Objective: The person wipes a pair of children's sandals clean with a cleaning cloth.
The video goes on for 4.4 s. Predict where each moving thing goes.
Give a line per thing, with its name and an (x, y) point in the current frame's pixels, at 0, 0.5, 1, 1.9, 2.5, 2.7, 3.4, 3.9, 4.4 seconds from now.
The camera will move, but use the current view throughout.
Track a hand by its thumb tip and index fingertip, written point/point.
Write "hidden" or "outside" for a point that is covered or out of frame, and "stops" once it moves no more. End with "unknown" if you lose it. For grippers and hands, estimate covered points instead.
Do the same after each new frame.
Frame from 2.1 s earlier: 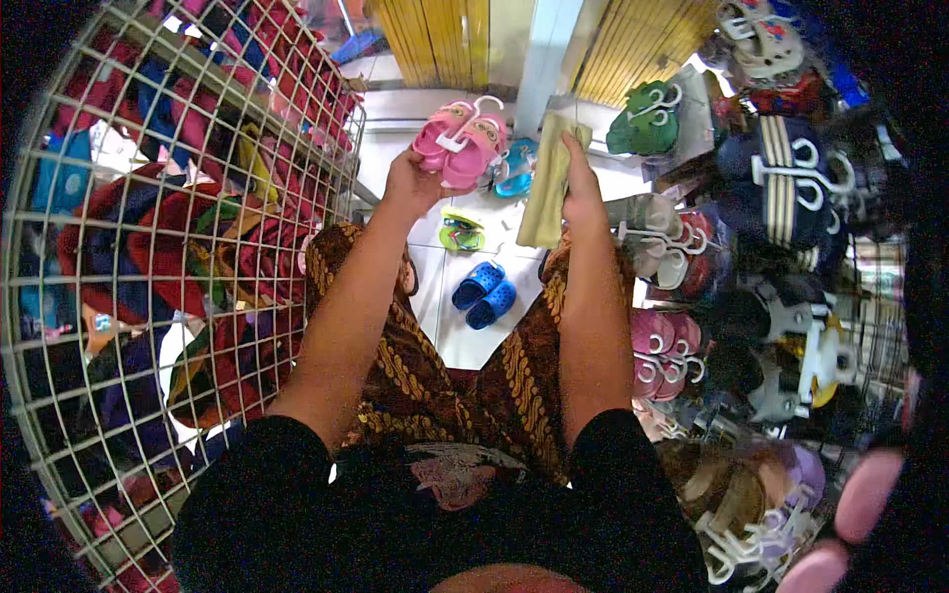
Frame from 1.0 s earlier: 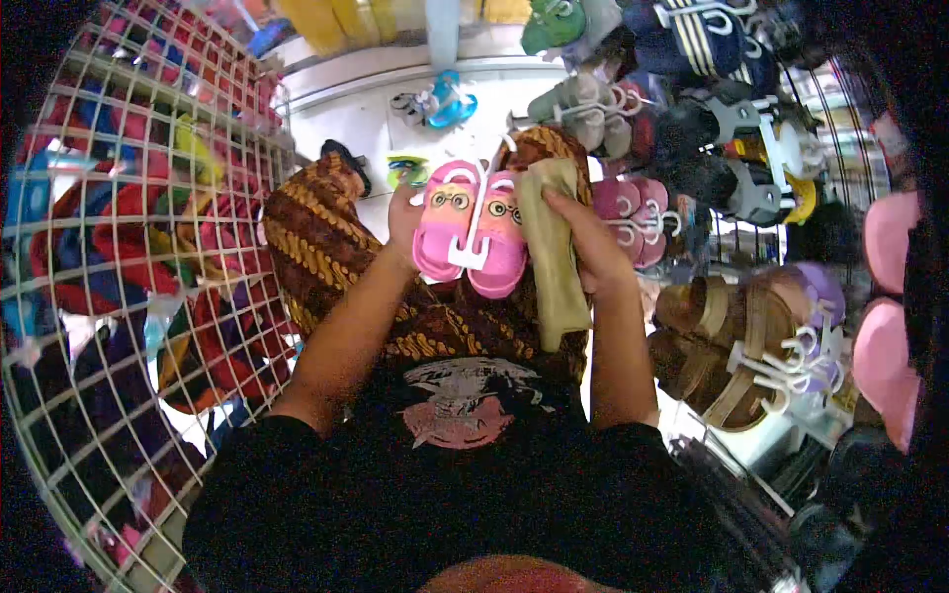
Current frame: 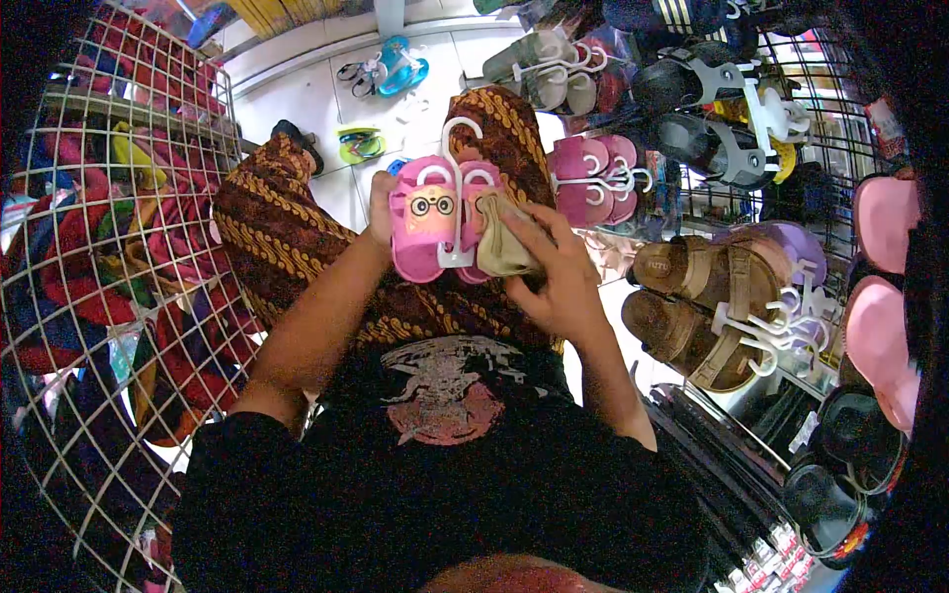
pair of pink children's sandals on a white hanger: (445, 219) (441, 215) (435, 226) (444, 230) (438, 208) (442, 202) (449, 219) (455, 209) (471, 189)
yellowish-beige cleaning cloth: (503, 236) (556, 218) (526, 228) (529, 220) (532, 191) (530, 188) (520, 190) (527, 185) (545, 171)
left hand: (381, 165)/(470, 156) (388, 184)/(457, 156) (374, 210)/(448, 159) (382, 196)/(470, 163) (372, 158)/(459, 132) (377, 156)/(448, 139) (436, 162)/(450, 167) (455, 202)/(453, 157) (468, 232)/(453, 139)
right hand: (528, 273)/(521, 210) (543, 248)/(571, 193) (518, 248)/(541, 204) (519, 226)/(543, 200) (507, 203)/(540, 189) (498, 198)/(536, 178) (496, 200)/(503, 176) (516, 172)/(522, 174) (545, 144)/(534, 160)

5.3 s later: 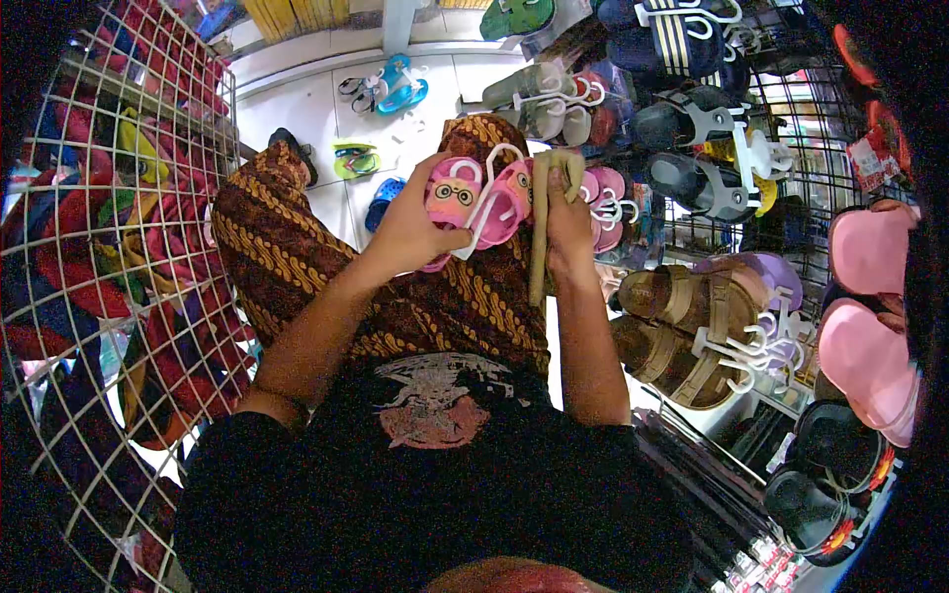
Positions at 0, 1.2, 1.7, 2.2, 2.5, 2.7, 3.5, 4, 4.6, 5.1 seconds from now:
pair of pink children's sandals on a white hanger: (474, 205) (460, 203) (463, 178) (331, 96) (344, 108) (353, 96) (364, 103) (360, 105) (371, 114) (476, 225)
yellowish-beige cleaning cloth: (546, 200) (539, 218) (553, 212) (447, 117) (434, 107) (436, 95) (423, 103) (416, 102) (449, 119) (550, 223)
left hand: (469, 242)/(448, 159) (446, 233)/(436, 145) (459, 212)/(416, 133) (321, 85)/(270, 64) (335, 109)/(307, 89) (348, 100)/(321, 73) (354, 116)/(338, 74) (359, 108)/(339, 76) (377, 156)/(353, 70) (475, 269)/(466, 181)
right hand: (554, 170)/(537, 183) (529, 200)/(534, 186) (567, 170)/(549, 172) (425, 72)/(423, 94) (415, 66)/(409, 90) (420, 54)/(414, 78) (402, 76)/(404, 95) (393, 75)/(396, 95) (426, 75)/(423, 97) (541, 184)/(537, 188)

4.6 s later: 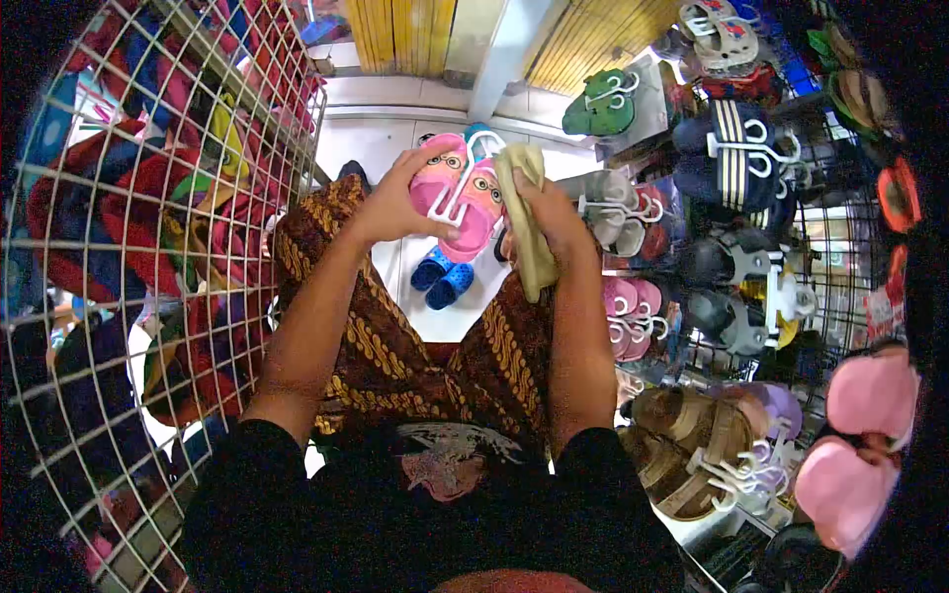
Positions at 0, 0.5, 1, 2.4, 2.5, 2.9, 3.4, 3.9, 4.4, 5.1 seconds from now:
pair of pink children's sandals on a white hanger: (457, 193) (525, 321) (530, 346) (528, 338) (528, 338) (531, 334) (531, 333) (526, 327) (506, 264) (417, 122)
yellowish-beige cleaning cloth: (523, 216) (589, 333) (578, 354) (589, 353) (586, 345) (600, 336) (589, 331) (584, 321) (581, 312) (490, 177)
left hand: (454, 235)/(451, 146) (515, 361)/(527, 282) (520, 371)/(548, 312) (523, 364)/(548, 320) (523, 364)/(547, 317) (524, 370)/(551, 317) (518, 363)/(547, 301) (518, 355)/(535, 291) (505, 271)/(504, 221) (389, 119)/(423, 116)
right hand: (513, 170)/(505, 187) (591, 299)/(585, 298) (579, 342)/(596, 328) (579, 345)/(610, 332) (578, 337)/(609, 327) (592, 322)/(639, 302) (572, 329)/(624, 309) (567, 331)/(579, 310) (562, 318)/(595, 287) (508, 129)/(512, 140)

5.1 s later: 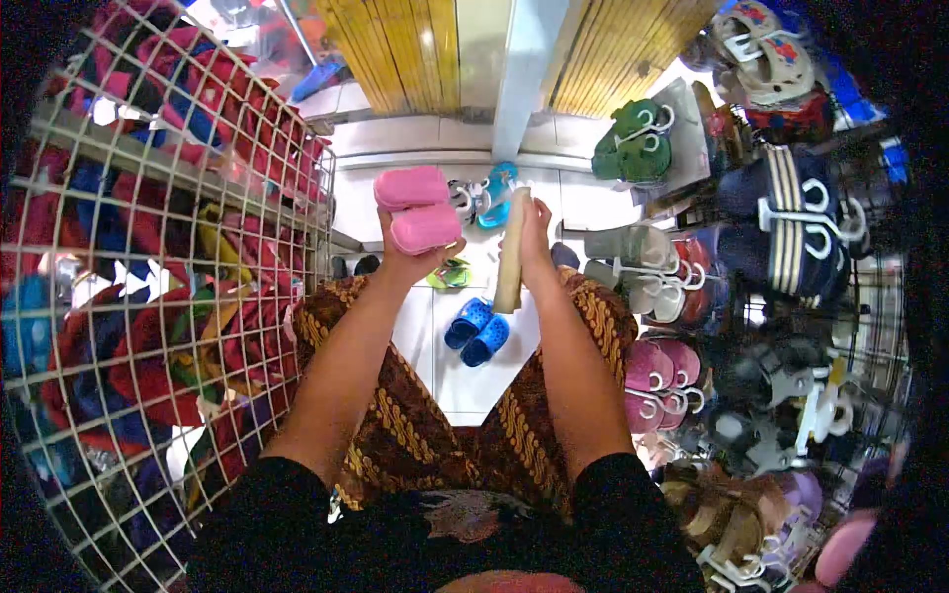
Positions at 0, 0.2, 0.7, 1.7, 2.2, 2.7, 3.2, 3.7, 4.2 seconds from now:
pair of pink children's sandals on a white hanger: (418, 209) (430, 188) (439, 181) (459, 207) (472, 211) (486, 223) (488, 237) (477, 220) (485, 222)
yellowish-beige cleaning cloth: (512, 252) (501, 236) (499, 228) (499, 206) (518, 223) (533, 227) (535, 233) (531, 253) (532, 268)
left hand: (385, 213)/(427, 197) (398, 186)/(442, 179) (400, 166)/(453, 165) (426, 193)/(473, 195) (456, 196)/(483, 200) (483, 214)/(489, 198) (485, 253)/(493, 202) (483, 246)/(479, 195) (473, 224)/(483, 195)
right hand: (527, 197)/(534, 202) (495, 188)/(506, 180) (493, 185)/(503, 174) (483, 206)/(492, 181) (504, 193)/(516, 177) (521, 196)/(523, 180) (513, 211)/(518, 194) (507, 212)/(521, 201) (513, 204)/(513, 206)

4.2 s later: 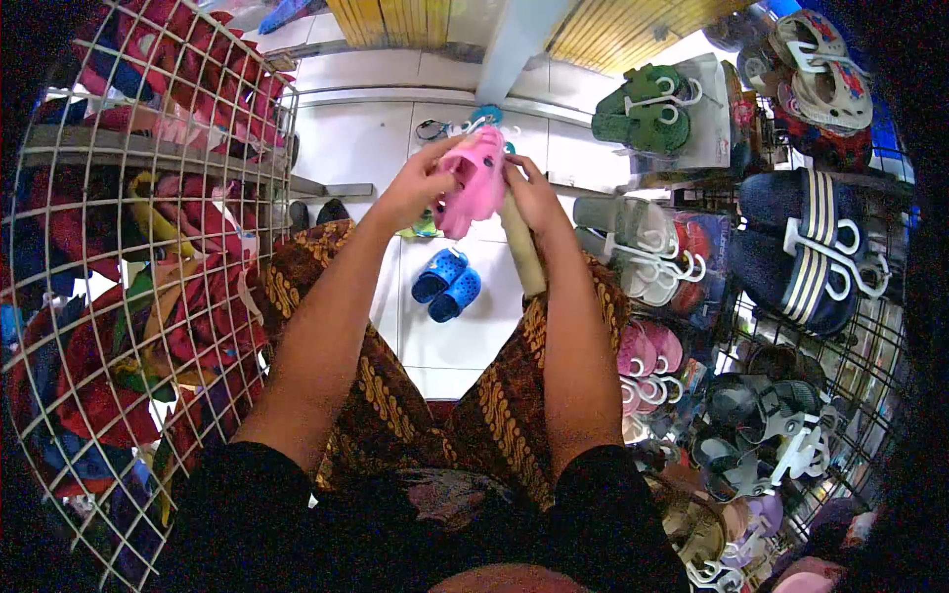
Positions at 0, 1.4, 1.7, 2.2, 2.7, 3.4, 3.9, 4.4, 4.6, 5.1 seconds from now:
pair of pink children's sandals on a white hanger: (469, 181) (412, 172) (430, 274) (538, 475) (537, 462) (537, 455) (538, 451) (539, 450) (547, 452) (547, 443)
yellowish-beige cleaning cloth: (519, 237) (530, 265) (565, 411) (598, 486) (567, 480) (574, 467) (550, 477) (548, 479) (595, 451) (594, 456)
left hand: (455, 184)/(468, 149) (422, 168)/(449, 144) (434, 257)/(465, 225) (527, 472)/(569, 455) (527, 461)/(564, 443) (527, 454)/(562, 438) (526, 452)/(562, 435) (528, 447)/(564, 434) (534, 454)/(570, 433) (534, 452)/(568, 439)
right hand: (504, 162)/(503, 162) (506, 237)/(525, 180) (541, 441)/(572, 395) (571, 501)/(605, 480) (543, 495)/(565, 476) (545, 483)/(567, 464) (535, 486)/(556, 471) (528, 494)/(546, 477) (566, 466)/(593, 445) (564, 475)/(588, 453)

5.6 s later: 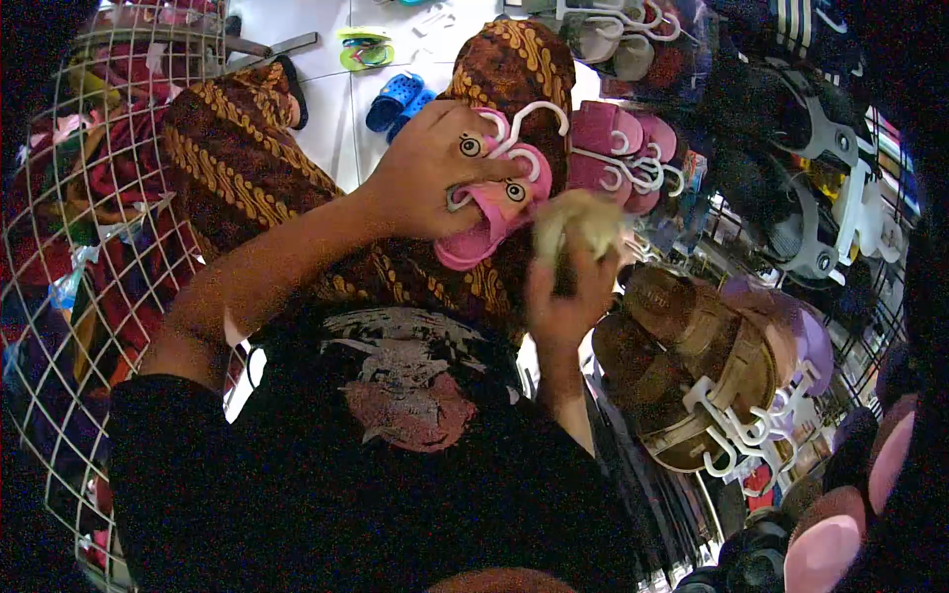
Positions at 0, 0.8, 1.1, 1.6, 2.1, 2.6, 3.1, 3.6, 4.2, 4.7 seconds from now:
pair of pink children's sandals on a white hanger: (489, 188) (482, 197) (485, 201) (484, 202) (414, 46) outside outside outside outside outside
yellowish-beige cleaning cloth: (577, 227) (555, 242) (557, 237) (581, 203) (491, 64) outside outside outside outside outside
left hand: (479, 201)/(520, 171) (478, 208)/(514, 178) (484, 211)/(522, 176) (481, 210)/(508, 157) (403, 69)/outside outside outside outside outside outside
right hand: (537, 253)/(570, 218) (518, 273)/(546, 236) (525, 262)/(553, 226) (535, 227)/(568, 196) (500, 37)/outside outside outside outside outside outside

